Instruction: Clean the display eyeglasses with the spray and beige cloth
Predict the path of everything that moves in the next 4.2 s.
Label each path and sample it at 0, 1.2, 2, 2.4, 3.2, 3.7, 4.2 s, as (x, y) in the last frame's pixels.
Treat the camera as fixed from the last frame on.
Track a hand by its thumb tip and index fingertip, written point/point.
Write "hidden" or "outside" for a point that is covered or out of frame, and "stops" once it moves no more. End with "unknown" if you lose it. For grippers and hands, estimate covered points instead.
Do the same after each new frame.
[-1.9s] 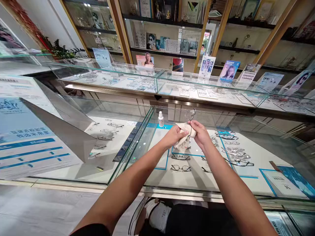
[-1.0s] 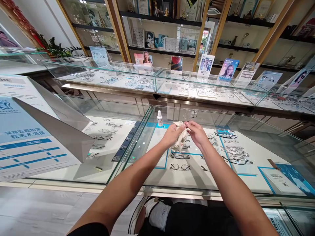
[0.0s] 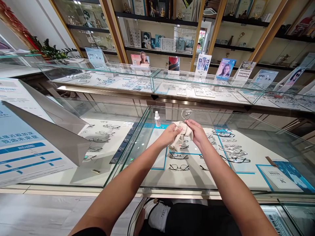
thin-rimmed eyeglasses: (186, 121) (186, 120) (184, 120) (185, 120) (193, 116) stops
right hand: (186, 121)/(185, 122) (185, 123)/(185, 123) (183, 125)/(184, 126) (185, 123)/(186, 124) (194, 118)/(195, 118) stops

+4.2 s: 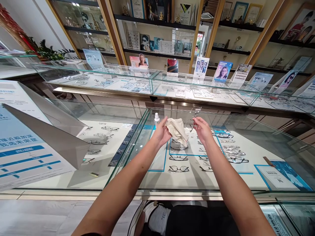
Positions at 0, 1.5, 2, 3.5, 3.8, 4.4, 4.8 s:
beige cleaning cloth: (177, 131) (182, 137) (181, 138) (180, 135) (180, 137) (183, 136) (182, 135)
thin-rimmed eyeglasses: (194, 117) (186, 123) (184, 124) (187, 121) stops
left hand: (169, 118)/(173, 121) (187, 131)/(178, 133) (186, 131)/(183, 135) (180, 130)/(178, 124) (183, 130)/(180, 127) (188, 132)/(187, 130) (184, 126)/(183, 130)
right hand: (194, 119)/(194, 120) (184, 124)/(185, 126) (184, 125)/(184, 126) (188, 122)/(188, 123) (186, 123)/(187, 124) (185, 124)/(186, 125) (184, 124)/(185, 126)

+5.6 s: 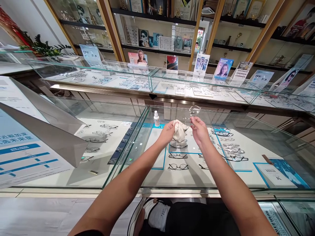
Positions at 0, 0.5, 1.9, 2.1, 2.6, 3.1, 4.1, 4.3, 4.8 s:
beige cleaning cloth: (179, 132) (178, 140) stops
thin-rimmed eyeglasses: (191, 117) (190, 115) (181, 80) (197, 62) (207, 64) (206, 65) (198, 67) (197, 67) (205, 70)
left hand: (181, 122)/(181, 127) (181, 127)/(175, 110) (174, 94)/(157, 69) (185, 79)/(161, 37) (197, 81)/(169, 27) (192, 78)/(174, 41) (197, 78)/(163, 34) (198, 78)/(163, 36) unknown
right hand: (191, 118)/(192, 119) (191, 120)/(190, 123) (192, 104)/(212, 80) (199, 89)/(250, 40) (215, 87)/(273, 37) (214, 86)/(261, 44) (212, 86)/(236, 55) (213, 86)/(235, 57) (217, 84)/(252, 50)

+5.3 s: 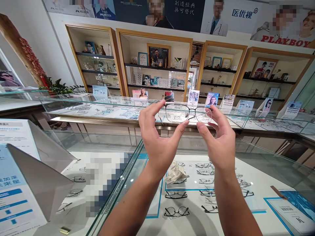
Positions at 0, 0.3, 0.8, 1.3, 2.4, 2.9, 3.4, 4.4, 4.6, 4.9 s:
thin-rimmed eyeglasses: (191, 113) (190, 113) (191, 114) (193, 114) (178, 118) (179, 141) (177, 152) (178, 152) (177, 152) (180, 155)
left hand: (188, 121)/(166, 101) (187, 120)/(166, 102) (186, 119)/(168, 103) (188, 119)/(171, 104) (173, 125)/(158, 109) (174, 152)/(163, 140) (179, 158)/(169, 148) (177, 157)/(168, 146) (177, 157)/(167, 146) (176, 158)/(170, 145)
right hand: (198, 123)/(209, 105) (199, 122)/(210, 106) (201, 122)/(214, 105) (202, 123)/(218, 103) (191, 131)/(199, 112) (194, 144)/(191, 137) (193, 148)/(189, 146) (192, 149)/(188, 148) (191, 149)/(188, 148) (188, 149)/(185, 156)

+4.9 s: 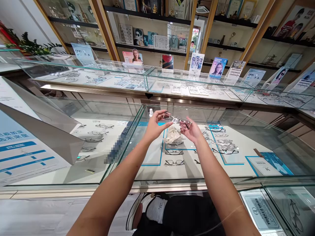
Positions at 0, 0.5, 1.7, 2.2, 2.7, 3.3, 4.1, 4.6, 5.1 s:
thin-rimmed eyeglasses: (176, 121) (178, 125) (170, 119) (190, 118) (224, 134) (221, 138) (222, 139) (222, 139) hidden
black-framed eyeglasses: hidden hidden hidden hidden hidden hidden hidden (211, 133) (194, 120)
left hand: (173, 124)/(167, 112) (173, 125)/(171, 112) (171, 120)/(167, 123) (187, 119)/(184, 122) (223, 130)/(220, 131) (218, 132)/(217, 134) (216, 125)/(216, 126) (214, 127)/(215, 127) (194, 119)/(192, 119)
right hand: (185, 116)/(181, 122) (180, 122)/(180, 127) (182, 116)/(187, 127) unknown

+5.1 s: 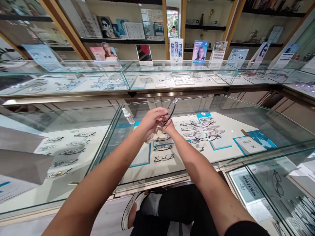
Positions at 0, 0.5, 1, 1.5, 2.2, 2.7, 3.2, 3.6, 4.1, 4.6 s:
black-framed eyeglasses: (169, 113) (149, 122) (149, 122) (149, 123) (148, 119) (149, 117) (152, 120) (154, 117) (149, 116) (149, 117)
left hand: (168, 112)/(167, 112) (148, 123)/(147, 124) (148, 124)/(147, 124) (147, 124)/(148, 124) (146, 119)/(147, 121) (146, 118)/(147, 120) (150, 121)/(151, 123) (148, 120)/(149, 121) (141, 116)/(143, 118) (147, 121)/(150, 122)

